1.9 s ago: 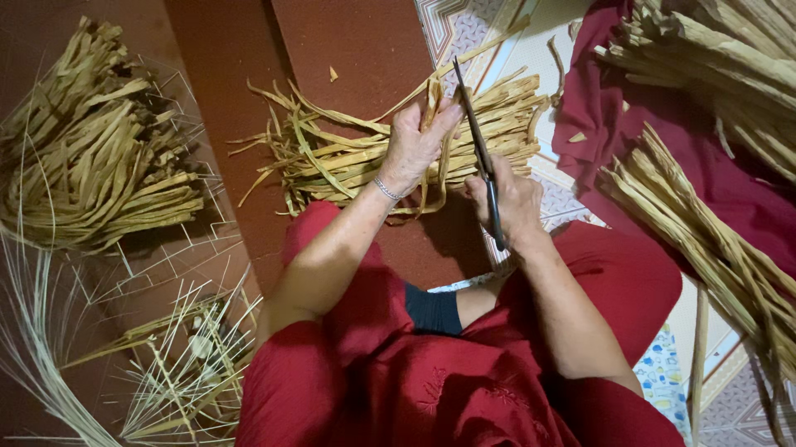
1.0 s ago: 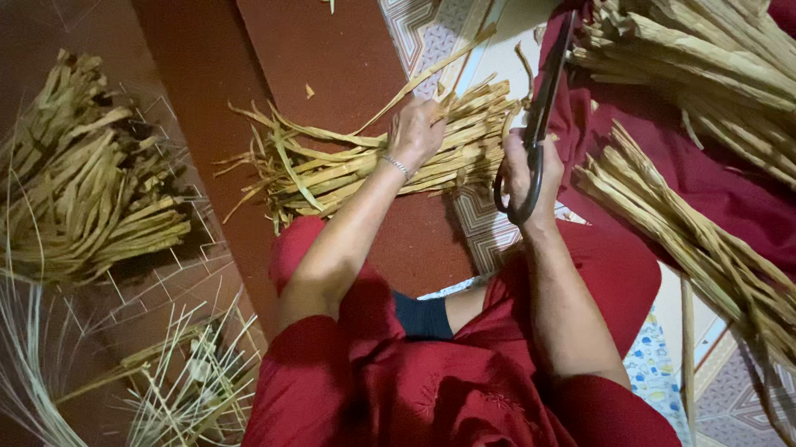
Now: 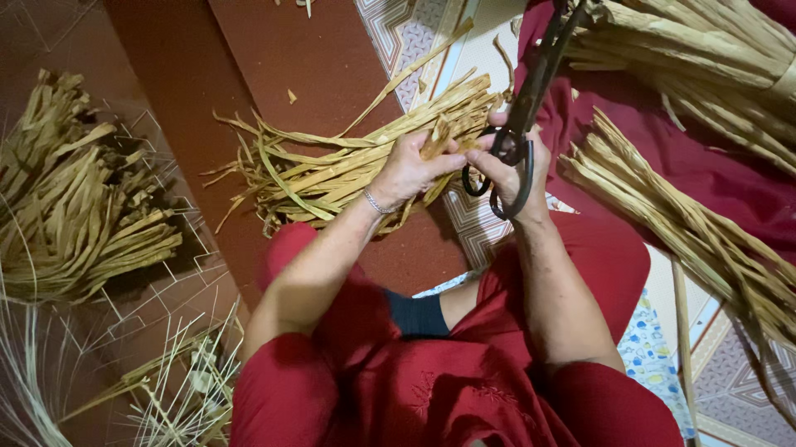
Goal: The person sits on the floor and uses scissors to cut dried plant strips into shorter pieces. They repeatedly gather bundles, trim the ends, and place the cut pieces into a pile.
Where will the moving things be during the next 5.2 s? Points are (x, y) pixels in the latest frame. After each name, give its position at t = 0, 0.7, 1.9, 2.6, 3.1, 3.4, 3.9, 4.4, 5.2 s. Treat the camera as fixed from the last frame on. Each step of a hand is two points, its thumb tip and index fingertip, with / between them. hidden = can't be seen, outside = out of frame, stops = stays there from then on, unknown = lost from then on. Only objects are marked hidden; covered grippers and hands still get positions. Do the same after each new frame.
large black scissors: (517, 124) (469, 146) (450, 157) (532, 125) (532, 118) (556, 109) (520, 115) (479, 129) (453, 151)
handful of long dried plant strips: (435, 149) (402, 128) (401, 129) (377, 101) (404, 85) (418, 132) (431, 139) (409, 129) (401, 128)
single long dried plant strip: (403, 75) (403, 75) (403, 75) (403, 75) (427, 67) (452, 103) hidden hidden hidden
left hand: (460, 161)/(453, 153) (423, 108)/(417, 110) (426, 111)/(423, 121) (389, 64)/(391, 70) (406, 82)/(411, 69) (434, 141)/(428, 127) (454, 150)/(451, 135) (433, 124)/(433, 122) (423, 110)/(425, 117)
right hand: (473, 153)/(494, 119) (459, 170)/(464, 143) (443, 179)/(450, 150) (540, 130)/(506, 135) (516, 127)/(505, 137) (511, 123)/(531, 105) (475, 145)/(495, 115) (460, 153)/(468, 132) (445, 166)/(445, 157)

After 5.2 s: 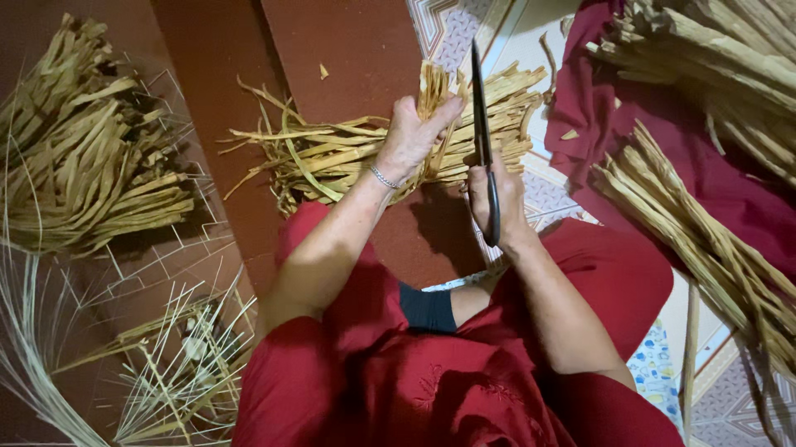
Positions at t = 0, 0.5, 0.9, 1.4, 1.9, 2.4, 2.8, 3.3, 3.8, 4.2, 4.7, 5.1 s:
large black scissors: (484, 149) (582, 122) (591, 129) (548, 118) (543, 128) (483, 153) (481, 151) (482, 158) (588, 129) (588, 133) (591, 124) (562, 118)
handful of long dried plant strips: (434, 118) (452, 104) (460, 118) (464, 138) (460, 140) (426, 120) (431, 125) (434, 124) (433, 97) (457, 116) (463, 146) (467, 146)
left hand: (460, 102)/(460, 111) (467, 109)/(457, 94) (471, 135)/(460, 131) (490, 155)/(487, 134) (480, 146)/(481, 147) (445, 106)/(443, 124) (455, 119)/(449, 130) (457, 115)/(452, 124) (462, 91)/(429, 76) (471, 126)/(461, 111) (477, 164)/(476, 151) (487, 157)/(487, 142)
right hand: (474, 163)/(474, 154) (587, 128)/(550, 127) (544, 129)/(570, 116) (491, 145)/(523, 116) (493, 157)/(514, 130) (474, 176)/(484, 144) (468, 181)/(490, 143) (471, 180)/(486, 156) (591, 134)/(556, 134) (603, 131)/(554, 132) (534, 135)/(566, 113) (504, 148)/(530, 123)

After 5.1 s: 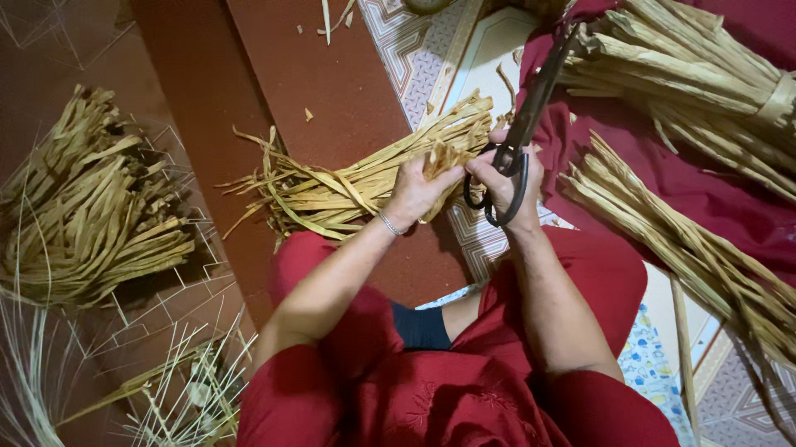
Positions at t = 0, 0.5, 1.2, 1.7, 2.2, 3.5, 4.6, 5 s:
large black scissors: (522, 130) (465, 166) (457, 177) (456, 176) (530, 137) (543, 133) (538, 134) (532, 138)
handful of long dried plant strips: (440, 164) (413, 151) (412, 150) (412, 150) (407, 140) (450, 160) (443, 159) (458, 166)
left hand: (460, 172)/(459, 159) (428, 136)/(429, 134) (428, 136)/(431, 134) (425, 136)/(419, 139) (425, 133)/(424, 138) (469, 182)/(466, 163) (462, 168)/(456, 159) (470, 177)/(466, 160)
right hand: (473, 163)/(494, 137) (454, 188)/(464, 160) (450, 196)/(460, 176) (446, 197)/(459, 171) (523, 153)/(514, 148) (490, 166)/(513, 134) (481, 170)/(508, 136) (483, 168)/(504, 137)

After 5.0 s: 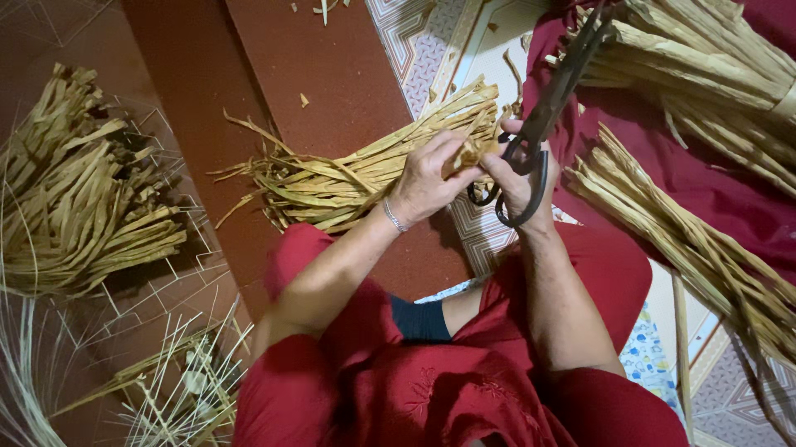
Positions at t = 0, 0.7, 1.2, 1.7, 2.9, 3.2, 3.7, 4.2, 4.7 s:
large black scissors: (537, 127) (466, 160) (464, 161) (464, 165) (574, 132) (513, 144) (478, 161) (473, 165) (502, 150)
handful of long dried plant strips: (460, 155) (410, 133) (412, 136) (412, 137) (441, 167) (434, 132) (420, 136) stops
left hand: (472, 166)/(469, 148) (431, 120)/(430, 124) (432, 119)/(433, 124) (436, 123)/(434, 129) (433, 172)/(440, 173) (459, 134)/(455, 122) (443, 123)/(444, 114) stops
right hand: (486, 158)/(508, 126) (457, 187)/(473, 152) (455, 190)/(471, 160) (451, 188)/(467, 158) (580, 134)/(547, 131) (504, 155)/(510, 139) (466, 183)/(478, 150) (462, 184)/(474, 154) (492, 172)/(495, 156)

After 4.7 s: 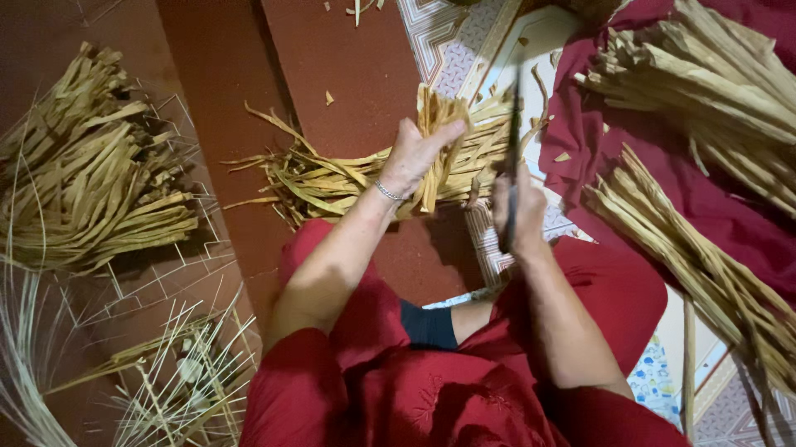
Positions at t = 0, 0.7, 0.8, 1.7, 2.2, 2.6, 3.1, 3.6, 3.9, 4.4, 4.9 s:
large black scissors: (512, 155) (607, 147) (609, 145) (584, 139) (573, 130) (528, 135) (490, 160) (481, 163) (486, 165) (475, 156) (482, 154)
handful of long dried plant strips: (438, 137) (443, 179) (444, 178) (450, 151) (455, 160) (458, 160) (436, 139) (433, 139) (434, 139) (407, 101) (533, 180)
left hand: (460, 124)/(462, 118) (448, 188)/(452, 184) (450, 185)/(459, 185) (466, 175)/(457, 158) (472, 182)/(463, 170) (486, 165)/(488, 146) (459, 125)/(458, 127) (455, 125)/(454, 128) (456, 125)/(456, 125) (436, 104)/(428, 90) (555, 202)/(556, 141)
right hand: (501, 176)/(505, 161) (626, 147)/(585, 137) (623, 146)/(583, 138) (548, 148)/(566, 139) (520, 151)/(551, 122) (482, 172)/(521, 120) (483, 182)/(488, 148) (477, 184)/(478, 156) (484, 181)/(475, 163) (476, 191)/(482, 156) (463, 190)/(471, 138)

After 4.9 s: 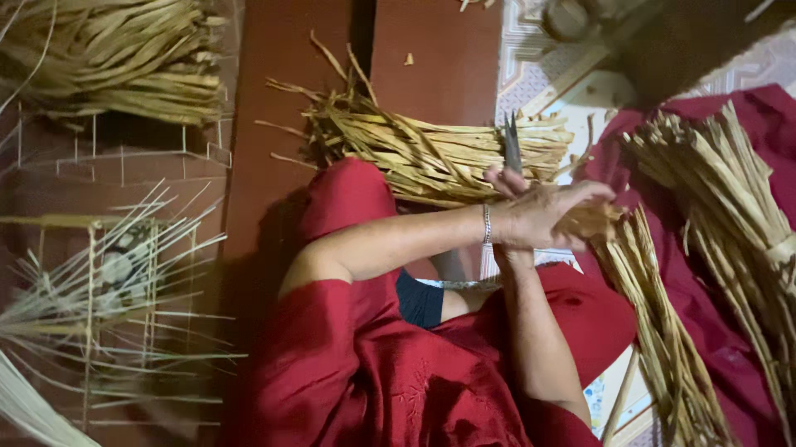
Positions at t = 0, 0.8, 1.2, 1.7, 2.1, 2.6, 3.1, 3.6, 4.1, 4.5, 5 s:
large black scissors: (512, 159) (512, 159) (512, 159) (512, 159) (512, 159) (512, 159) (512, 159) (512, 159) (512, 159) (525, 185) (537, 196)
handful of long dried plant strips: (578, 221) (569, 203) (567, 202) (526, 175) (452, 144) (385, 132) (477, 183) (498, 196) (487, 180) (439, 156) (429, 150)
left hand: (588, 248)/(617, 196) (501, 211)/(537, 198) (489, 167)/(503, 164) (418, 28)/(442, 42) outside (451, 61)/(434, 76) (513, 212)/(515, 198) (505, 227)/(511, 199) (530, 191)/(540, 173) (511, 130)/(515, 124) (501, 90)/(497, 94)
right hand: (523, 205)/(543, 161) (696, 221)/(663, 221) (709, 236)/(662, 253) (646, 257)/(619, 250) (569, 241)/(536, 228) (456, 274)/(440, 262) (554, 218)/(514, 162) (581, 186)/(573, 177) (572, 188)/(575, 164) (529, 224)/(543, 208) (528, 221)/(563, 196)

